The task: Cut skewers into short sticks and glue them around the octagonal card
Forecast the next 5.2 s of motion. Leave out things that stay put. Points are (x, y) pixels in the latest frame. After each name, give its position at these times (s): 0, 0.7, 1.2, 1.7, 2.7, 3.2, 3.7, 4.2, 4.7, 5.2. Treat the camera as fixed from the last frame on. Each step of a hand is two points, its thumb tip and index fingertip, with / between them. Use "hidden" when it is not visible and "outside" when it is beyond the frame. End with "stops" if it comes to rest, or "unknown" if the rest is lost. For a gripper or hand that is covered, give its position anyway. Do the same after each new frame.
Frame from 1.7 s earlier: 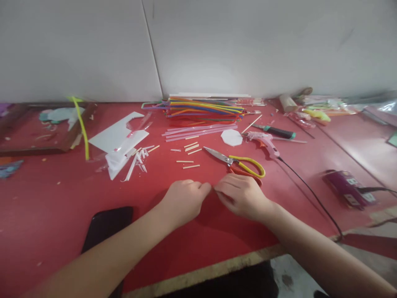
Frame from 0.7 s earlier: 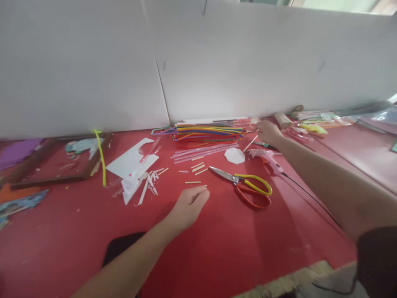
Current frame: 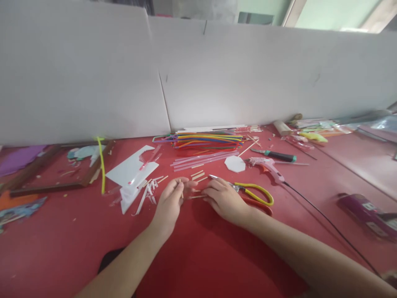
short wooden stick: (198, 197) (208, 195) hidden hidden hidden hidden hidden hidden hidden hidden
left hand: (186, 180)/(187, 182) (203, 199)/(203, 197) (197, 200)/(199, 192) (198, 202)/(201, 201) (206, 202)/(203, 198) (203, 201)/(202, 201) (202, 200)/(200, 200) (203, 199)/(201, 201) stops
right hand: (206, 196)/(201, 196) (213, 199)/(209, 202) (204, 201)/(203, 205) (204, 201)/(202, 205) (206, 201)/(204, 205) (207, 188)/(204, 189) (206, 188)/(205, 191) (208, 200)/(203, 201) (209, 195)/(204, 197) (204, 200)/(203, 204)

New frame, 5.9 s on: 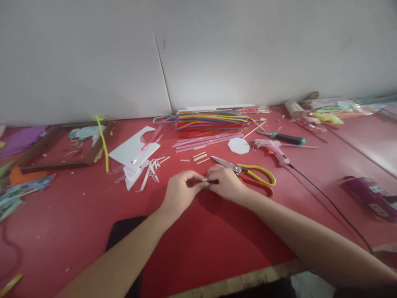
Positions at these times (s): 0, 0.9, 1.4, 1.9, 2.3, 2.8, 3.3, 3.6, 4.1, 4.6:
right hand: (204, 184)/(205, 188) (207, 163)/(203, 162) (206, 169)/(204, 169) (211, 181)/(207, 181) (207, 182)/(204, 184) (206, 182)/(205, 187) (207, 181)/(206, 186) (207, 182)/(206, 186) (209, 161)/(205, 161) (202, 156)/(202, 159)

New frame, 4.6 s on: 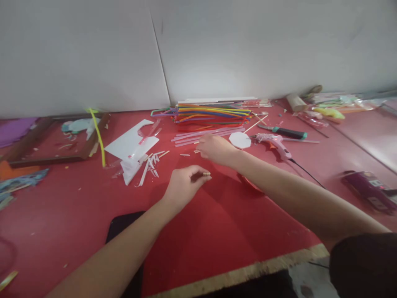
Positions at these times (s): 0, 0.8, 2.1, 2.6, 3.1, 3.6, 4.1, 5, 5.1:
short wooden stick: (200, 148) (200, 148) (200, 148) (200, 148) (200, 148) (193, 145) (223, 160) hidden hidden
right hand: (203, 150)/(202, 153) (214, 177)/(208, 177) (210, 177)/(208, 179) (215, 176)/(210, 179) (201, 148)/(194, 151) (197, 150)/(195, 150) (218, 165)/(219, 162) (212, 175)/(208, 178) (213, 176)/(209, 178)

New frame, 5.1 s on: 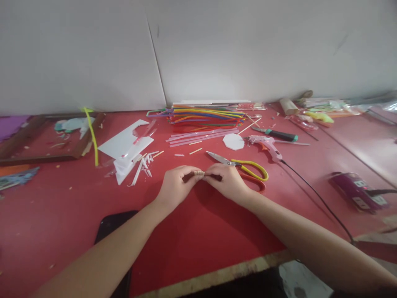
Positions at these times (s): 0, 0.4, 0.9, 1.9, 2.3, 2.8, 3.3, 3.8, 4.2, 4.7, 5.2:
short wooden stick: (196, 151) (196, 151) (196, 151) (196, 151) (196, 151) (196, 151) (204, 151) (205, 174) hidden hidden hidden
right hand: (205, 176)/(201, 179) (206, 177)/(202, 181) (206, 177)/(202, 182) (206, 177)/(204, 182) (208, 179)/(205, 184) (199, 153)/(196, 155) (207, 155)/(203, 154) (209, 178)/(204, 178) stops

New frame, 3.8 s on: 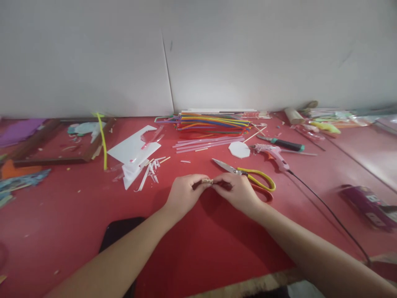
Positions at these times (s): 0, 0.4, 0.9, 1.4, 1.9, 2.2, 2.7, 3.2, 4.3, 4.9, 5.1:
short wooden stick: (212, 181) hidden hidden hidden (209, 171) (198, 169) stops
short wooden stick: (202, 149) (202, 149) (202, 149) (202, 149) (202, 149) (202, 149) (202, 149) (212, 164) (210, 181) hidden hidden
right hand: (215, 186)/(211, 186) (213, 185)/(211, 187) (214, 185)/(211, 187) (213, 184)/(210, 187) (213, 176)/(210, 175) (204, 165)/(203, 168) (203, 151)/(200, 154) (211, 165)/(206, 158) (213, 182)/(207, 184) stops

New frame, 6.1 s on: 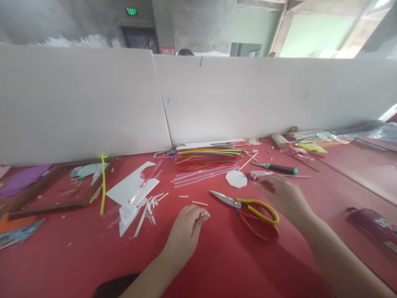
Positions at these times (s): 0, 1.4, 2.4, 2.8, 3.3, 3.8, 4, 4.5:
white octagonal card: (236, 179) (236, 179) (221, 209) (216, 231) (213, 218) (217, 247) stops
yellow and red handled scissors: (238, 204) (238, 204) (238, 204) (238, 204) (238, 204) (238, 204) (238, 205) (236, 194)
pink glue gun: (263, 176) (274, 180) (282, 185) stops
bunch of short wooden sticks: (204, 215) (202, 213) (193, 206) stops
left hand: (205, 216)/(209, 223) (201, 212)/(205, 217) (196, 215)/(203, 204) (209, 219)/(210, 210) (203, 213)/(202, 204) (181, 209)/(191, 198) (171, 211)/(181, 203) (178, 212)/(183, 209)
right hand: (248, 190)/(250, 192) (276, 188)/(274, 184) (224, 226)/(224, 190) (224, 223)/(219, 208) (225, 211)/(226, 211) (230, 219)/(227, 221) (234, 212)/(230, 203) (238, 196)/(229, 194)

